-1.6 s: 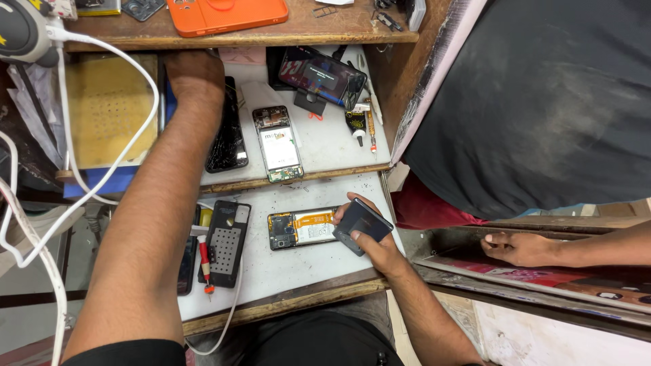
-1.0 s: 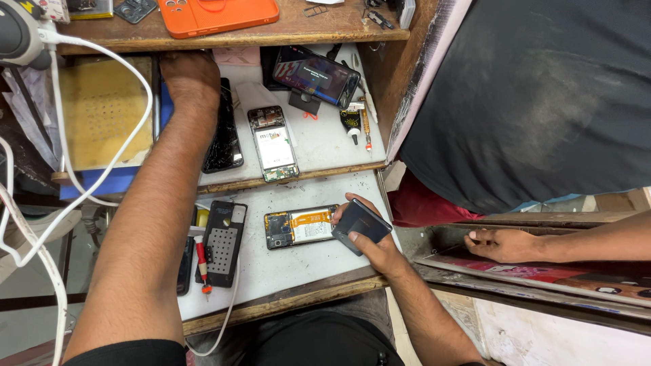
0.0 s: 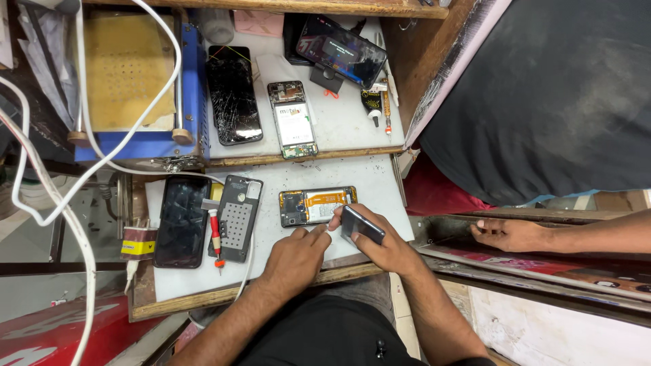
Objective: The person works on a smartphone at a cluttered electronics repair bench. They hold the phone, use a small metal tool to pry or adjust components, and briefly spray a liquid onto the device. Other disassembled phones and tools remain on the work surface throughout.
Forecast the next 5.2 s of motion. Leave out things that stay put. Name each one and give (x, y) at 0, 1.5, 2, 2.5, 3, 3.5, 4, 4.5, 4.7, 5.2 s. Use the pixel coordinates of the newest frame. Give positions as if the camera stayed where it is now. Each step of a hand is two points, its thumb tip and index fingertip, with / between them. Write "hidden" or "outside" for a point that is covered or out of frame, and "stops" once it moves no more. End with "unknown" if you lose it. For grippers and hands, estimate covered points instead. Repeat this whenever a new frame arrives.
black smartphone: (362, 225) (332, 232) (334, 234) (341, 236) (342, 234) (343, 238) (346, 232) (347, 234) stops
left hand: (317, 251)/(319, 243) (328, 248)/(334, 238) (328, 245)/(335, 235) (335, 253)/(343, 242) (337, 256)/(345, 243) (337, 247)/(344, 234) (341, 253)/(351, 242) (343, 253)/(351, 242) (342, 253)/(350, 243) (340, 243)/(345, 232)
right hand: (356, 238)/(337, 215) (320, 239)/(319, 207) (320, 240)/(323, 208) (326, 241)/(326, 210) (324, 242)/(325, 210) (326, 239)/(326, 211) (325, 239)/(329, 208) (326, 242)/(328, 209) (327, 247)/(327, 211) (329, 240)/(327, 212)

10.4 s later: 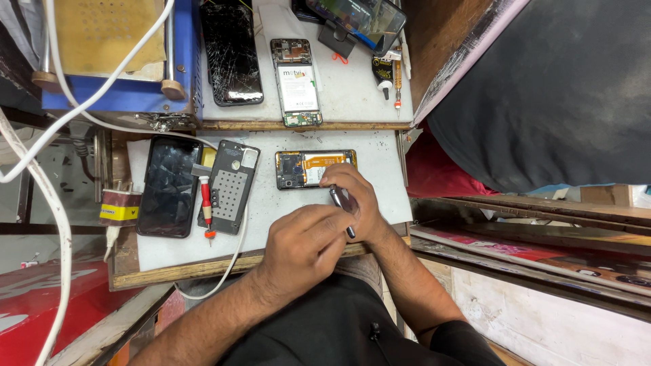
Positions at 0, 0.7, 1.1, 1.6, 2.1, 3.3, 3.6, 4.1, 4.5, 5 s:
left hand: (339, 227)/(346, 216) (337, 221)/(345, 209) (336, 225)/(345, 213) (335, 220)/(344, 211) (338, 217)/(346, 208) (335, 219)/(343, 208) (336, 220)/(344, 211) (335, 219)/(344, 210) (336, 221)/(344, 211) (333, 215)/(338, 203)
right hand: (320, 215)/(325, 180) (322, 215)/(323, 180) (320, 216)/(323, 180) (321, 217)/(323, 180) (323, 213)/(322, 179) (324, 206)/(325, 176) (326, 205)/(326, 175) (326, 203)/(327, 173) (327, 203)/(328, 174) (321, 210)/(322, 180)

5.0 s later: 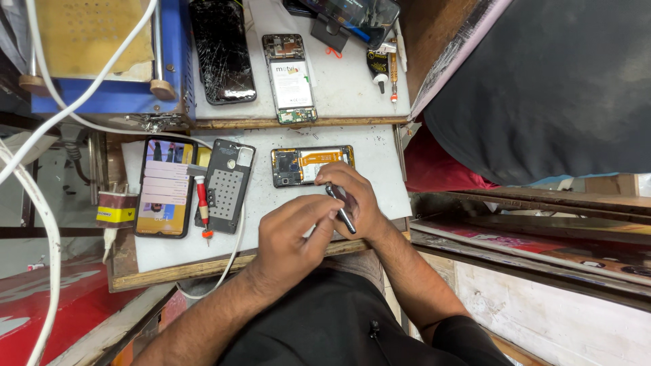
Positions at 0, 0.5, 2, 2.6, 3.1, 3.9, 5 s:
black smartphone: (342, 206) (342, 206) (371, 273) (349, 196) (349, 207) (351, 193) (346, 201)
clear spray bottle: hidden hidden outside outside (227, 64) (256, 202) (324, 229)
left hand: (330, 212)/(335, 200) (333, 217)/(340, 206) (265, 216)/(263, 192) (276, 166)/(268, 164) outside (222, 196)/(241, 132) (329, 246)/(337, 194)
right hand: (319, 208)/(320, 177) (321, 211)/(322, 176) (384, 345)/(358, 328) (361, 208)/(342, 170) (351, 211)/(344, 178) (348, 198)/(341, 163) (336, 208)/(332, 171)

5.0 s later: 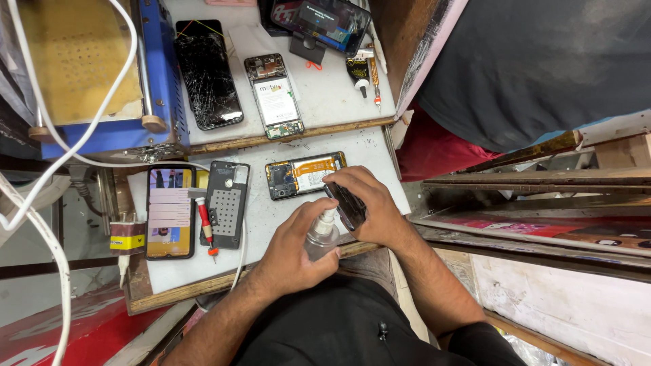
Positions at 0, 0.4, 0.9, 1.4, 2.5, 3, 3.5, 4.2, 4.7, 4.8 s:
black smartphone: (346, 205) (346, 203) (347, 203) (366, 203) (348, 205) (341, 218) (316, 212) (365, 194) (339, 218) (337, 220)
clear spray bottle: (321, 236) (322, 235) (297, 199) hidden (178, 1) stops
left hand: (333, 252)/(333, 200) (333, 248)/(333, 198) (312, 205)/(297, 153) (209, 11)/outside (306, 231)/(312, 216) (322, 249)/(324, 244) (339, 251)/(338, 244) (268, 199)/(262, 198) (303, 229)/(301, 222) (315, 229)/(311, 224)
right hand: (337, 213)/(328, 178) (336, 212)/(327, 176) (345, 211)/(330, 177) (366, 209)/(347, 177) (353, 221)/(334, 187) (341, 228)/(320, 197) (321, 241)/(309, 205) (363, 193)/(357, 163) (333, 218)/(319, 189) (328, 222)/(316, 192)

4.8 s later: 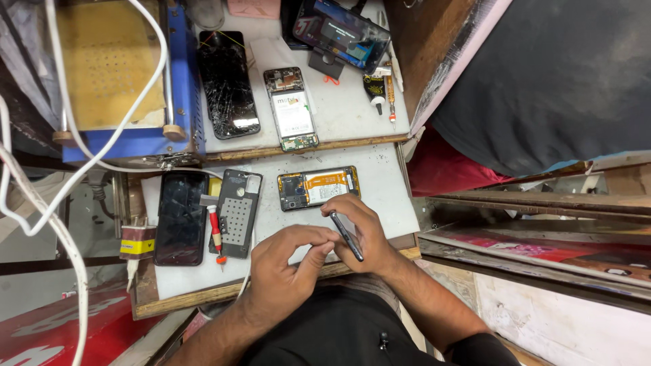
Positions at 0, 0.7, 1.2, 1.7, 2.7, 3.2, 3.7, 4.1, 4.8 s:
black smartphone: (346, 235) (345, 235) (347, 231) (361, 247) (314, 252) (347, 241) stops
left hand: (326, 245)/(322, 239) (335, 243)/(330, 239) (319, 236)/(309, 225) (297, 243)/(298, 230) (416, 333)/(422, 325) (415, 362)/(414, 357) (330, 248)/(328, 241) (330, 246)/(328, 240) (330, 243)/(334, 229)
right hand: (337, 236)/(327, 206) (327, 234)/(328, 203) (335, 230)/(334, 198) (348, 242)/(331, 218) (320, 273)/(294, 232) (344, 248)/(328, 213) (338, 244)/(324, 216) (340, 244)/(323, 215) (341, 242)/(324, 211)

